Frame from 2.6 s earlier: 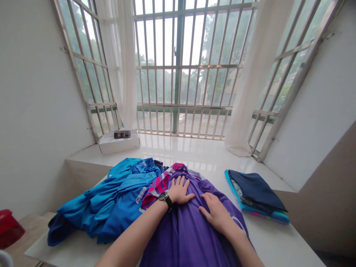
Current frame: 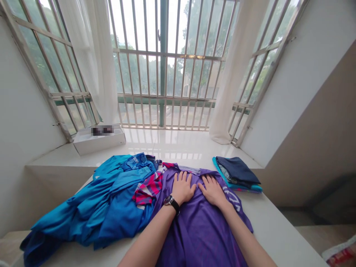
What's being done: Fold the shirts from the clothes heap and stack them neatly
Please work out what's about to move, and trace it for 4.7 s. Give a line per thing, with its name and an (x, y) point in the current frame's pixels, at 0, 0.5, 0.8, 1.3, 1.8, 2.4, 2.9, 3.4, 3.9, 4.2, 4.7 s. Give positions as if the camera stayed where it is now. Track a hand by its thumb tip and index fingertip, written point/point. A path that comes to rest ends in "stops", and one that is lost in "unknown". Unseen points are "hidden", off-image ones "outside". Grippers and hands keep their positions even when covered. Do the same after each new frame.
purple T-shirt with pink patterned sleeve: (195, 219) (192, 225) (189, 226) (192, 225) (192, 224) (193, 224) (189, 225) (187, 226) (187, 225) (184, 223) (179, 229)
left hand: (196, 184)/(191, 174) (193, 188)/(190, 177) (193, 190)/(191, 183) (197, 192)/(194, 180) (197, 192)/(194, 180) (196, 192)/(193, 180) (157, 175)/(157, 168) (156, 191)/(153, 178) (154, 174)/(153, 176) (146, 164)/(143, 166) (127, 162)/(124, 159)

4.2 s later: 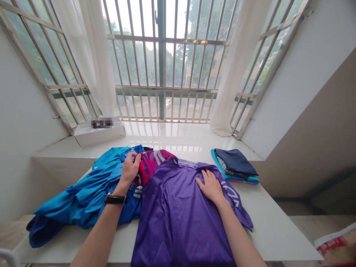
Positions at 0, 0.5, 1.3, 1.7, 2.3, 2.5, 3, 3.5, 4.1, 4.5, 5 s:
purple T-shirt with pink patterned sleeve: (179, 211) (174, 216) (173, 211) (175, 207) (181, 211) (180, 213) (179, 217) (181, 219) (184, 218) (181, 222) (179, 216)
left hand: (142, 156)/(140, 158) (124, 153)/(121, 151) (170, 167)/(168, 161) (171, 154)/(169, 154) (198, 178)/(195, 168) (199, 179)/(196, 167) (202, 186)/(197, 172) (204, 193)/(199, 177) (204, 192)/(200, 176) (200, 188)/(196, 172) (174, 183)/(171, 171)
right hand: (197, 178)/(202, 170) (194, 179)/(197, 169) (193, 179)/(190, 177) (193, 178)/(192, 171) (216, 170)/(213, 164) (237, 181)/(237, 176) (239, 205)/(238, 206) (254, 174)/(255, 176) (205, 188)/(207, 177) unknown

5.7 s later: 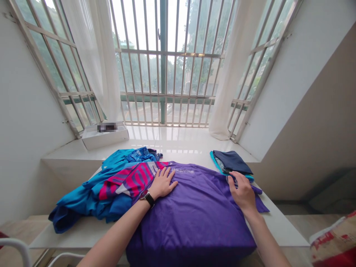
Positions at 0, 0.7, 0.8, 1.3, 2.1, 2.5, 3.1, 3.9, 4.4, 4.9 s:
left hand: (177, 182)/(175, 171) (176, 182)/(175, 172) (176, 182)/(175, 172) (175, 182)/(175, 172) (176, 182)/(175, 173) (176, 182)/(175, 173) (176, 182)/(175, 172) (208, 183)/(208, 175) (215, 188)/(209, 177) (211, 176)/(210, 176)
right hand: (230, 178)/(230, 173) (256, 195)/(258, 201) (257, 194)/(259, 201) (239, 182)/(242, 180) (227, 183)/(226, 180) (221, 181)/(218, 183) (214, 175)/(212, 171) (224, 176)/(224, 175) stops

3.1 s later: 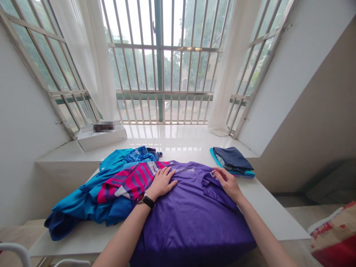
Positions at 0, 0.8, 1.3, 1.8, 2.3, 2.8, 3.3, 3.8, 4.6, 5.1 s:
left hand: (177, 181)/(176, 171) (209, 181)/(209, 172) (216, 186)/(209, 175) (212, 173)/(211, 174) (204, 165)/(205, 169) (208, 177)/(208, 171) (206, 173)/(210, 175) (202, 172)/(207, 172) (194, 174)/(202, 173) (193, 172)/(201, 171)
right hand: (215, 173)/(213, 169) (225, 173)/(224, 172) (223, 176)/(222, 173) (224, 176)/(223, 174) (224, 176)/(224, 174) (223, 175)/(223, 174) (213, 200)/(209, 196) (211, 197)/(208, 198) (213, 180)/(210, 175) (221, 172)/(222, 172)

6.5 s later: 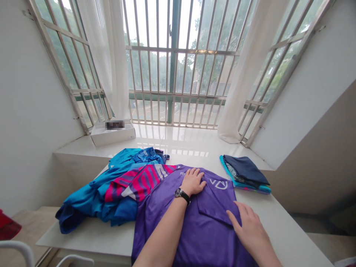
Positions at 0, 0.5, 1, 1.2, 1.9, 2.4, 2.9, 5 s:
right hand: (230, 209)/(233, 201) (208, 187)/(213, 178) (208, 186)/(213, 176) (208, 186)/(213, 176) (208, 186)/(212, 177) (226, 204)/(233, 194) (223, 209)/(230, 196) outside

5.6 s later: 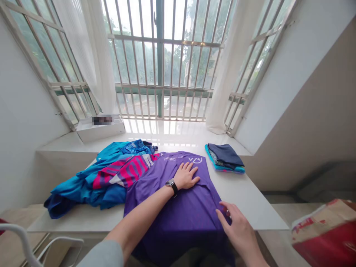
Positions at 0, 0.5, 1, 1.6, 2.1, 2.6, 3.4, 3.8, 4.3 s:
left hand: (201, 178)/(198, 168) (200, 177)/(198, 168) (211, 193)/(214, 184) (210, 185)/(209, 186) (208, 184)/(208, 185) (206, 184)/(207, 181) (206, 182)/(209, 185) (200, 182)/(208, 180) (182, 160)/(179, 159)
right hand: (219, 211)/(219, 205) (214, 205)/(218, 202) (221, 202)/(222, 201) (225, 212)/(222, 206) unknown

